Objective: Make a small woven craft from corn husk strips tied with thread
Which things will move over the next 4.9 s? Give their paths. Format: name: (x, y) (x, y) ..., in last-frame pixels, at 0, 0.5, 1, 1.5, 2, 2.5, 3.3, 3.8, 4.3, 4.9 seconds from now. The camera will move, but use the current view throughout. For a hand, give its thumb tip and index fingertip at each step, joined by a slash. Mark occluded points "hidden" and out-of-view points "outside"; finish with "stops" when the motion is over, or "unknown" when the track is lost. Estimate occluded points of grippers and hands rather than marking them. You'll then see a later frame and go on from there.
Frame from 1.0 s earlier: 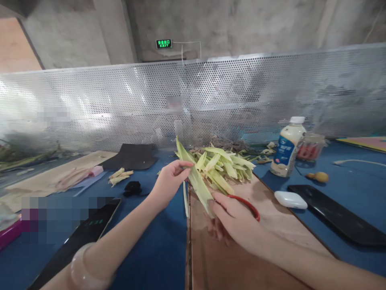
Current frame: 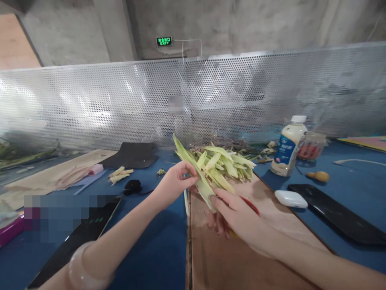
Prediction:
wide pale green corn husk: (198, 177) (196, 171) (195, 170) (196, 168) (197, 167) (202, 183) (201, 184) (196, 185) (193, 181) (190, 188)
left hand: (199, 179)/(195, 176) (201, 180)/(202, 179) (205, 188)/(209, 182) (206, 190)/(208, 178) (206, 189)/(208, 177) (204, 189)/(208, 176) (199, 173)/(202, 164) (200, 176)/(193, 163) (197, 172)/(190, 155) (192, 169)/(189, 159)

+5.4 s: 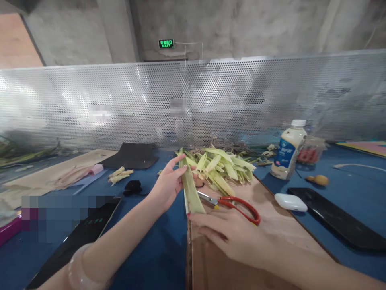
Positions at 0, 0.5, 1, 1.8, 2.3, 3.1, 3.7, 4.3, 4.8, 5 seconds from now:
wide pale green corn husk: (190, 187) (192, 185) (192, 183) (193, 183) (192, 183) (193, 186) (193, 189) (193, 191) (193, 195) (195, 195)
left hand: (188, 167)/(185, 155) (189, 166)/(178, 150) (188, 165)/(181, 154) (183, 162)/(180, 161) (181, 161)/(178, 152) (186, 164)/(184, 159) (188, 166)/(185, 160) (193, 168)/(186, 159) (192, 170)/(194, 166) (188, 175)/(195, 170)
right hand: (208, 229)/(191, 216) (209, 221)/(194, 203) (208, 219)/(195, 201) (209, 220)/(195, 200) (207, 217)/(196, 199) (206, 220)/(196, 194) (207, 222)/(196, 193) (208, 223)/(196, 191) (208, 223)/(196, 192) (207, 219)/(199, 189)

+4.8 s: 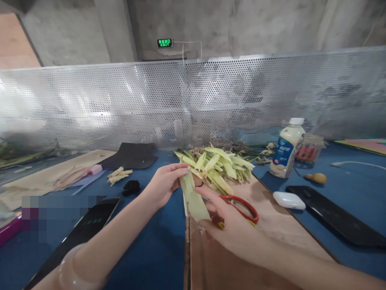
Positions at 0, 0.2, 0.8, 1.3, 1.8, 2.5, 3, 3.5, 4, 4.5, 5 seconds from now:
wide pale green corn husk: (191, 194) (193, 194) (198, 190) (207, 188) (211, 183) (208, 179) (203, 183) (202, 189) (191, 181) (184, 169) (180, 168)
red and yellow scissors: (229, 200) (229, 200) (229, 200) (229, 200) (229, 200) (229, 200) (229, 200) (229, 200) (222, 207) (220, 204) hidden
left hand: (190, 170)/(192, 166) (186, 174)/(193, 170) (192, 173)/(197, 169) (196, 179)/(205, 172) (202, 183)/(201, 169) (198, 176)/(210, 178) (203, 173)/(208, 181) (200, 174)/(207, 182) (192, 170)/(193, 181) (183, 161)/(187, 166) (181, 161)/(184, 168)
right hand: (206, 222)/(194, 191) (205, 218)/(197, 189) (210, 215)/(200, 188) (215, 213)/(206, 190) (217, 205)/(207, 187) (213, 202)/(205, 178) (210, 201)/(215, 169) (209, 204)/(212, 171) (227, 213)/(236, 206) (226, 212)/(232, 211) unknown

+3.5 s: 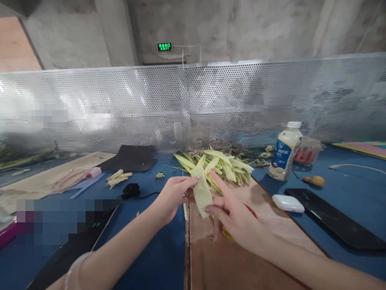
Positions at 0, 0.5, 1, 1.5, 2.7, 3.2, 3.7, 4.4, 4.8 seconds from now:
wide pale green corn husk: (202, 192) (191, 184) (184, 172) (180, 171) (202, 193) (204, 192) (200, 190) (202, 194) (203, 194)
red and yellow scissors: (227, 232) (222, 210) (220, 207) hidden (225, 192) (229, 188) (229, 190) stops
left hand: (201, 177)/(207, 185) (192, 173)/(193, 184) (183, 164)/(187, 169) (181, 164)/(184, 171) (201, 177)/(204, 191) (202, 178)/(205, 190) (199, 175)/(201, 188) (198, 179)/(205, 184) (197, 182)/(205, 186)
right hand: (210, 207)/(212, 174) (227, 216)/(236, 209) (226, 215)/(232, 214) unknown

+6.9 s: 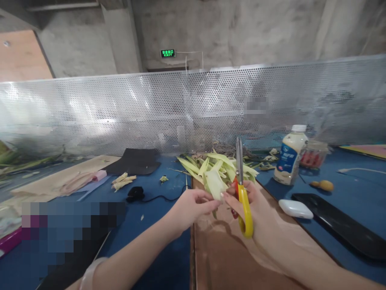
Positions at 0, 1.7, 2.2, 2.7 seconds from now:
wide pale green corn husk: (215, 184) (190, 161) (190, 157) (215, 178)
red and yellow scissors: (241, 188) (229, 194) (237, 191) (246, 189)
left hand: (221, 203)/(220, 208) (196, 173)/(197, 174) (196, 171)/(197, 174) (218, 197)/(218, 199)
right hand: (222, 193)/(232, 188) (233, 185)/(229, 191) unknown

